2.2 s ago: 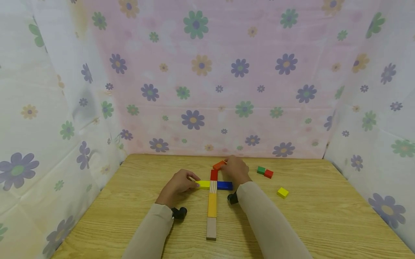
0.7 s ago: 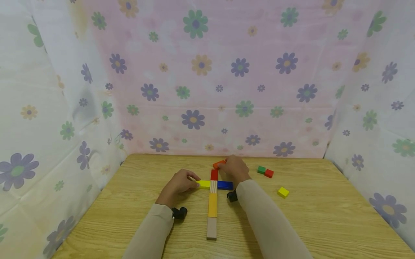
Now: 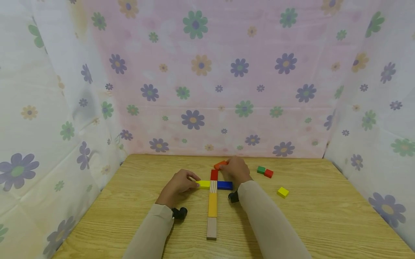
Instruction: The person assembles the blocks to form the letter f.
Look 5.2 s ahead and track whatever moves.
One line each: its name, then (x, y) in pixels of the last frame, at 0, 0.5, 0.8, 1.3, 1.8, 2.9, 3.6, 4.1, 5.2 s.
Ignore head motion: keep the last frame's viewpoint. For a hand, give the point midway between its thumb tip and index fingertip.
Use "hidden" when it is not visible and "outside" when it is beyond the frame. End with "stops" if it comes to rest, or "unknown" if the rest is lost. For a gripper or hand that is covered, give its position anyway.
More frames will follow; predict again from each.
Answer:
right hand: (225, 171) (226, 171) (226, 171) (226, 172) (232, 166) (258, 164) (266, 170) stops

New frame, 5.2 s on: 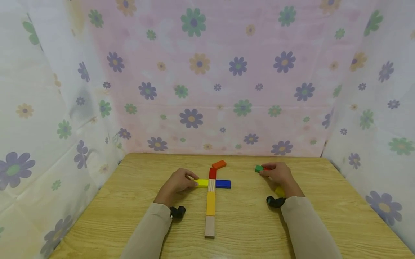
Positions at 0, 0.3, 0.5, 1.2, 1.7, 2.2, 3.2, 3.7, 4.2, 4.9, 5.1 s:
small green block: (259, 168) (257, 167) (256, 166) (247, 164) (241, 165) (236, 165) (231, 163) stops
right hand: (265, 169) (263, 167) (262, 166) (253, 165) (246, 165) (242, 165) (238, 164) stops

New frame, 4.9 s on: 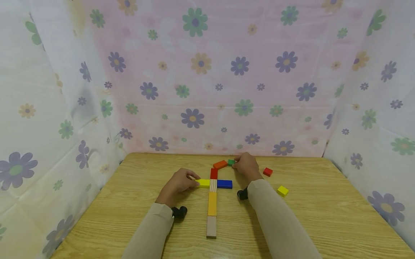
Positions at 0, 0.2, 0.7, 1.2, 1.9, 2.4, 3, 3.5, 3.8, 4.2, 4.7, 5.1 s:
right hand: (238, 163) (238, 163) (237, 163) (239, 161) (249, 160) (259, 160) (271, 167) (271, 173) stops

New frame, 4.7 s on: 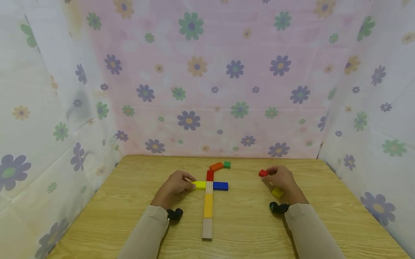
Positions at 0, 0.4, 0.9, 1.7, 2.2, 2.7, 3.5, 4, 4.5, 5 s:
small red block: (263, 173) (263, 173) (263, 173) (263, 173) (263, 171) (259, 169) (250, 166) (246, 167) (240, 167) (236, 168)
right hand: (269, 176) (269, 175) (269, 176) (270, 175) (269, 173) (266, 171) (256, 169) (252, 169) (246, 170) (242, 170)

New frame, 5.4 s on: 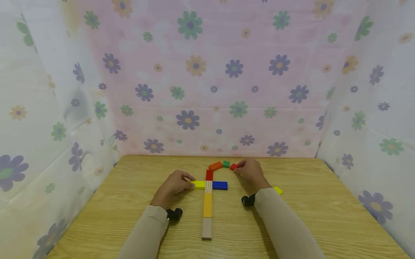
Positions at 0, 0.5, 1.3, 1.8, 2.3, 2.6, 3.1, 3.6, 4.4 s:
right hand: (240, 169) (240, 169) (240, 169) (239, 170) (239, 170) (240, 169) (246, 165) (257, 166) (277, 181)

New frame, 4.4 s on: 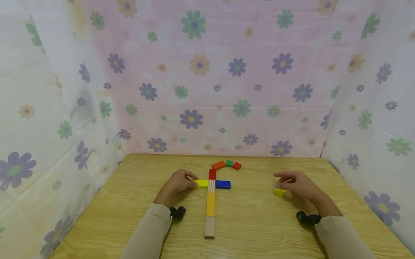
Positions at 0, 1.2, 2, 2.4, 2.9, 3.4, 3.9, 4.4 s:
small yellow block: (280, 191) (280, 192) (278, 189) (271, 183) (260, 176) (254, 171) (251, 169) (249, 170)
right hand: (280, 181) (285, 192) (283, 188) (277, 183) (267, 176) (260, 171) (257, 169) (255, 170)

